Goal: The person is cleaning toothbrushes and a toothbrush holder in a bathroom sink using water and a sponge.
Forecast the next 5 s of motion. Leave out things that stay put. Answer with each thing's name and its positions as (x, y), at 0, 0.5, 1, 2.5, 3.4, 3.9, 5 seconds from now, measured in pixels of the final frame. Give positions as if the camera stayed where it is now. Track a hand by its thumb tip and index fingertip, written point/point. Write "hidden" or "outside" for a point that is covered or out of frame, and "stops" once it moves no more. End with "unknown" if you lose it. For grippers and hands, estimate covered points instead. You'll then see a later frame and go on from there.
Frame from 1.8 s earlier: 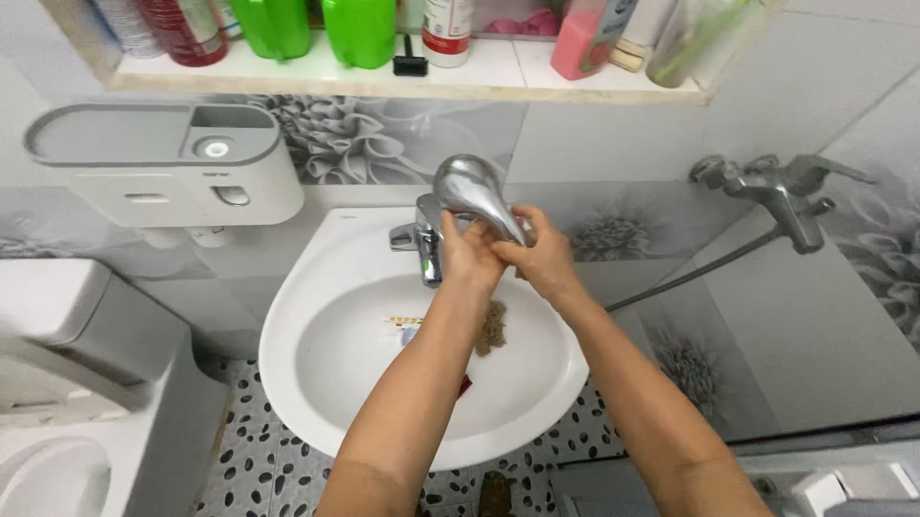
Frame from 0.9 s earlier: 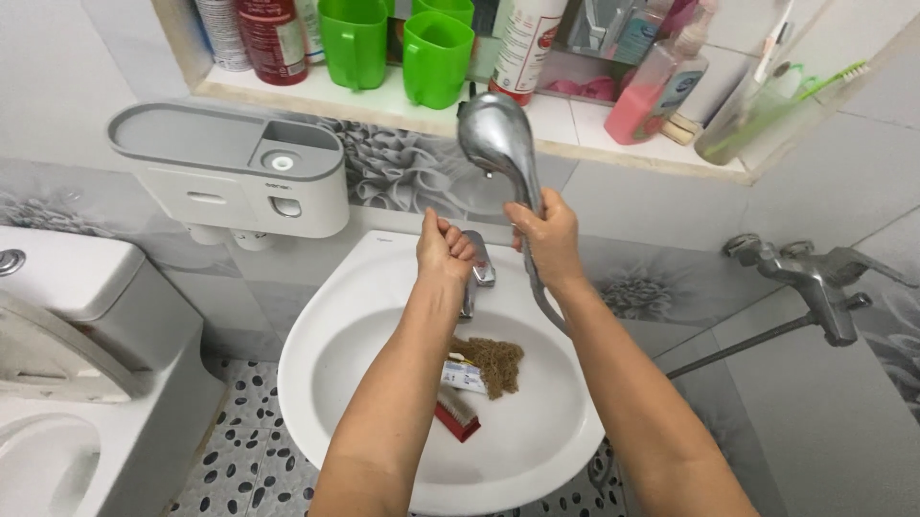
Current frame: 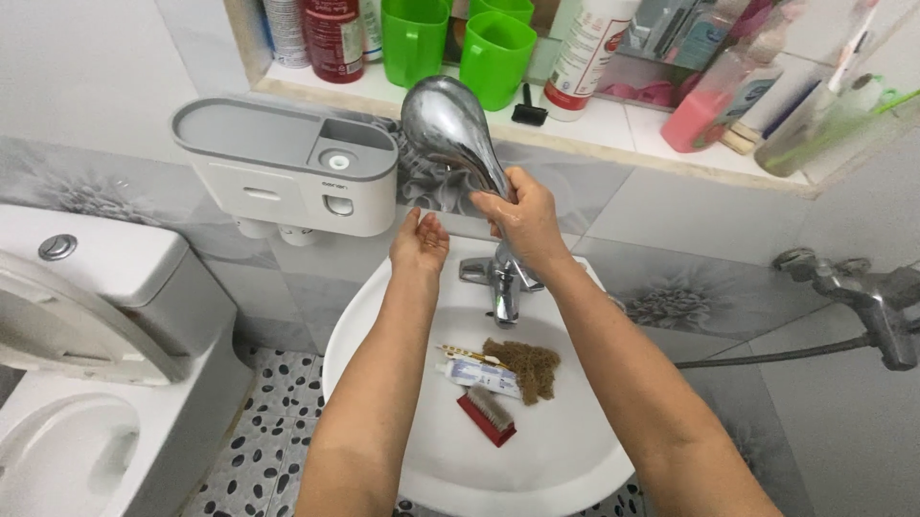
chrome handheld shower head: (469, 151) (473, 176) (452, 182) (351, 164) (233, 287) (230, 310) (462, 216)
left hand: (411, 213)/(422, 210) (397, 223)/(403, 222) (377, 237)/(384, 237) (313, 269)/(323, 268) (317, 261)/(315, 256) (335, 274)/(339, 271) (353, 276)/(369, 273)
right hand: (475, 193)/(489, 198) (479, 218)/(487, 223) (459, 227)/(466, 230) (369, 215)/(384, 215) (294, 308)/(296, 286) (287, 329)/(281, 303) (471, 273)/(477, 266)

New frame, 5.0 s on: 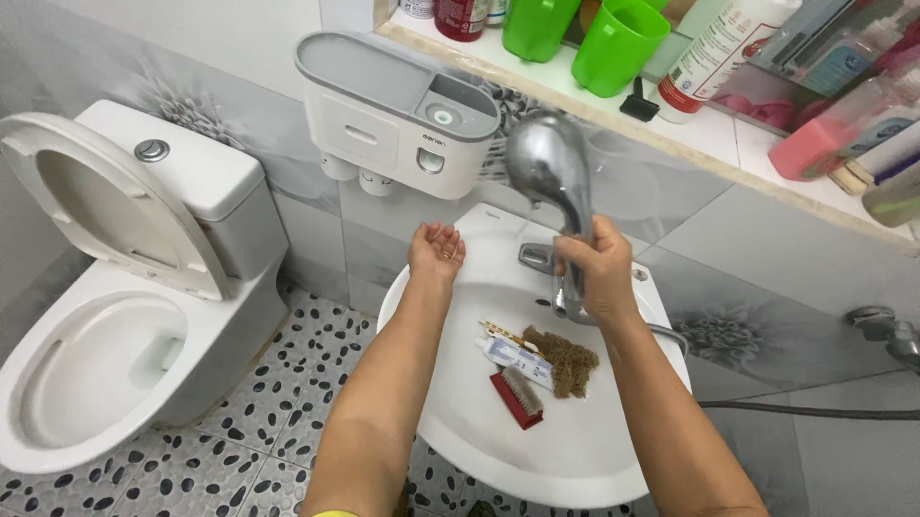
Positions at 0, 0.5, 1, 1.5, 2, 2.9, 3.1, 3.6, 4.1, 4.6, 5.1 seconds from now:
chrome handheld shower head: (563, 184) (586, 216) (634, 255) (661, 288) (700, 247) (903, 298) (866, 288) (738, 290) (726, 330) (698, 353) (655, 377)
left hand: (422, 226)/(438, 226) (444, 232)/(451, 235) (573, 241)/(570, 231) (572, 265)/(559, 250) (585, 273)/(563, 250) (612, 267)/(602, 245) (614, 266)/(605, 244) (617, 265)/(609, 241) (599, 297)/(589, 278) (656, 309)/(654, 315) (641, 332)/(637, 330)
right hand: (559, 241)/(565, 236) (582, 261)/(586, 259) (637, 297)/(639, 304) (663, 327)/(663, 338) (683, 288)/(684, 292) (841, 321)/(846, 329) (809, 321)/(819, 325) (725, 327)/(732, 332) (711, 365)/(715, 369) (688, 390)/(687, 387) (624, 303)/(618, 319)

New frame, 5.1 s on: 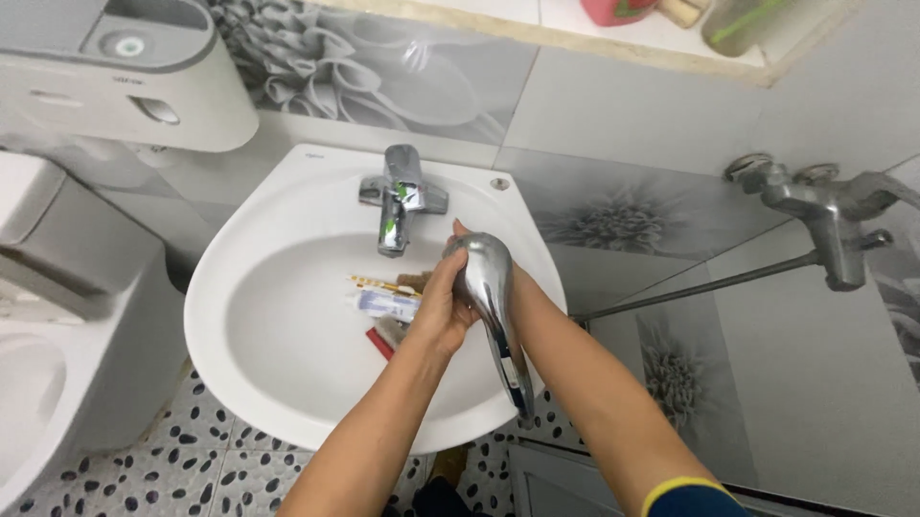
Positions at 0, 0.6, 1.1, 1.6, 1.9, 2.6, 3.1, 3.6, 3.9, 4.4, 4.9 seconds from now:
chrome handheld shower head: (492, 294) (489, 296) (510, 252) (506, 260) (560, 237) (599, 327) (583, 408) (479, 435) (434, 437) (537, 381) (351, 407)
left hand: (460, 250)/(472, 248) (464, 246)/(476, 248) (460, 220)/(488, 226) (468, 217)/(478, 227) (499, 244)/(501, 247) (535, 302)/(530, 294) (542, 384)/(534, 363) (439, 421)/(437, 383) (411, 436)/(415, 385) (471, 429)/(480, 374) (300, 383)/(304, 366)
right hand: (463, 222)/(458, 242) (438, 253)/(422, 255) (501, 291)/(514, 274) (505, 290)/(514, 295) (545, 277)/(555, 274) (582, 367)/(591, 372) (569, 450)/(577, 448) (479, 483)/(492, 479) (435, 487)/(449, 484) (523, 432)/(532, 427) (369, 459)/(378, 444)

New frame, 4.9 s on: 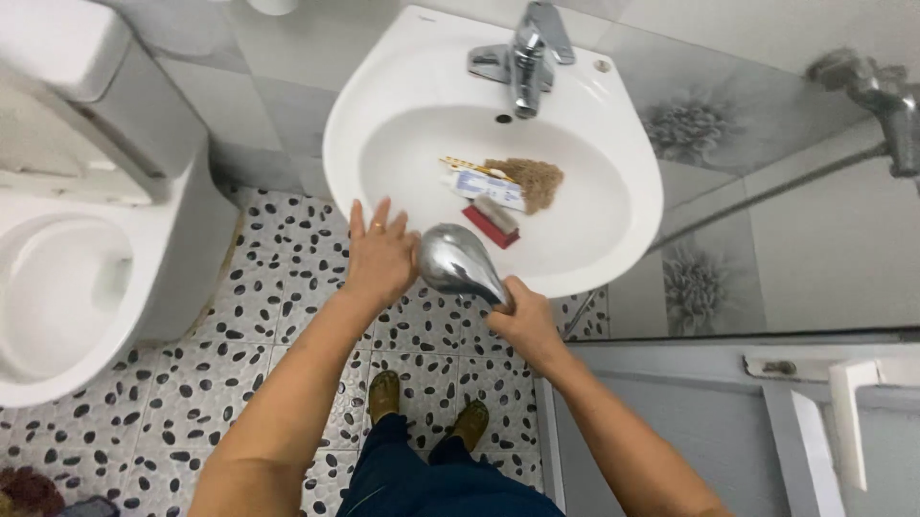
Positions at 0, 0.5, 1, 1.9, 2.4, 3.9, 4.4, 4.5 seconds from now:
chrome handheld shower head: (470, 273) (400, 110) outside (489, 28) (526, 38) (445, 179) (561, 264) (594, 261)
left hand: (423, 249)/(417, 237) (368, 165)/(336, 116) (392, 119)/(383, 69) (441, 124)/(441, 77) (391, 210)/(368, 205) (409, 212)/(405, 214) (537, 278)/(528, 282) (570, 281)/(561, 267)
right hand: (492, 318)/(497, 307) (405, 160)/(413, 152) (475, 30)/(492, 33) (480, 81)/(493, 74) (514, 95)/(530, 93) (456, 225)/(465, 216) (571, 309)/(573, 298) (597, 309)/(601, 297)

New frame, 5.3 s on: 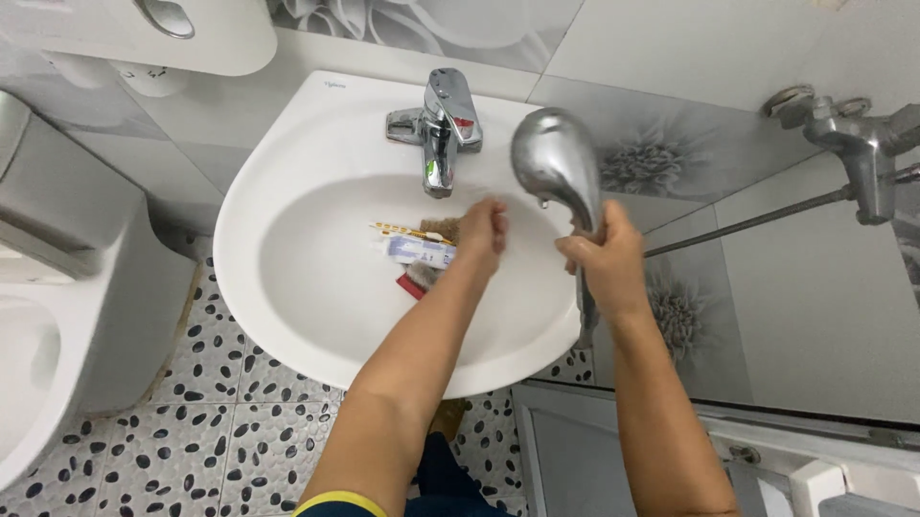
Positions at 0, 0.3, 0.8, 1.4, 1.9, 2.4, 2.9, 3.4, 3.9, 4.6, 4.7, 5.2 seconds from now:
chrome handheld shower head: (572, 178) (534, 179) (513, 280) (485, 312) (490, 257) (577, 130) (627, 280) (556, 383) (389, 356) (380, 100) (419, 92) (404, 186)
left hand: (490, 198)/(499, 208) (432, 193)/(450, 193) (476, 228)/(491, 234) (471, 263)/(477, 251) (453, 209)/(464, 212) (474, 213)/(480, 234) (512, 261)/(517, 260) (482, 339)/(495, 323) (315, 314)/(328, 315) (311, 273)/(313, 247) (339, 256)/(338, 227) (349, 216)/(372, 216)
right hand: (566, 237)/(579, 225) (539, 239)/(552, 220) (509, 325)/(528, 320) (445, 236)/(430, 249) (486, 318)/(493, 298) (561, 194)/(581, 192) (604, 335)/(618, 338) (536, 439)/(546, 435) (399, 422)/(411, 407) (358, 170)/(387, 157) (394, 161)/(422, 152) (410, 258)/(422, 241)

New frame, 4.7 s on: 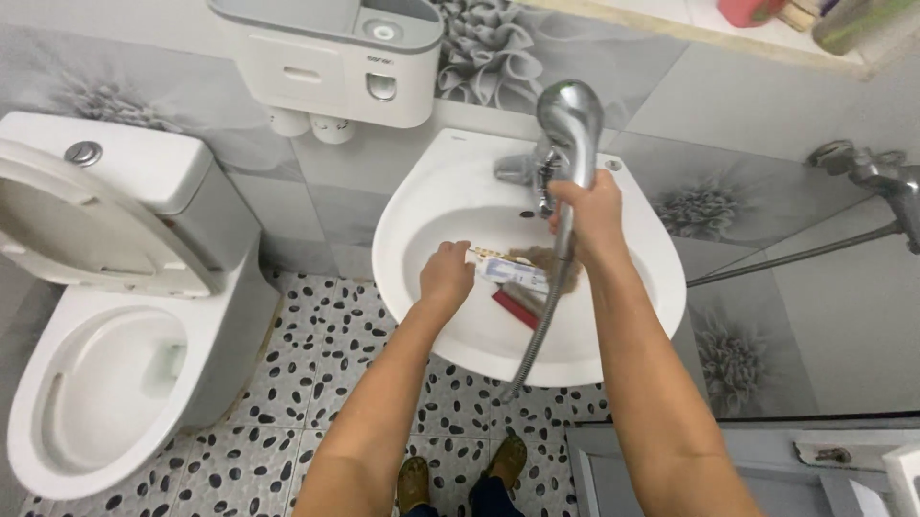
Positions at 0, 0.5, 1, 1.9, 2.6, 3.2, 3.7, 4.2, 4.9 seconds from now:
chrome handheld shower head: (578, 138) (558, 203) (647, 269) (684, 242) (694, 204) (711, 144) (593, 112) (464, 223) (634, 360)
left hand: (470, 268)/(467, 246) (470, 240)/(484, 242) (519, 274)/(519, 275) (532, 269)/(537, 285) (555, 277)/(561, 278) (541, 267)/(546, 268) (468, 244)/(478, 256) (422, 242)/(436, 238) (562, 312)/(562, 318)
right hand: (554, 184)/(570, 180) (561, 256)/(565, 246) (637, 317)/(647, 312) (664, 297)/(676, 293) (675, 256)/(687, 253) (684, 206)/(695, 201) (577, 180)/(593, 169) (477, 279)/(484, 267) (624, 416)/(628, 402)

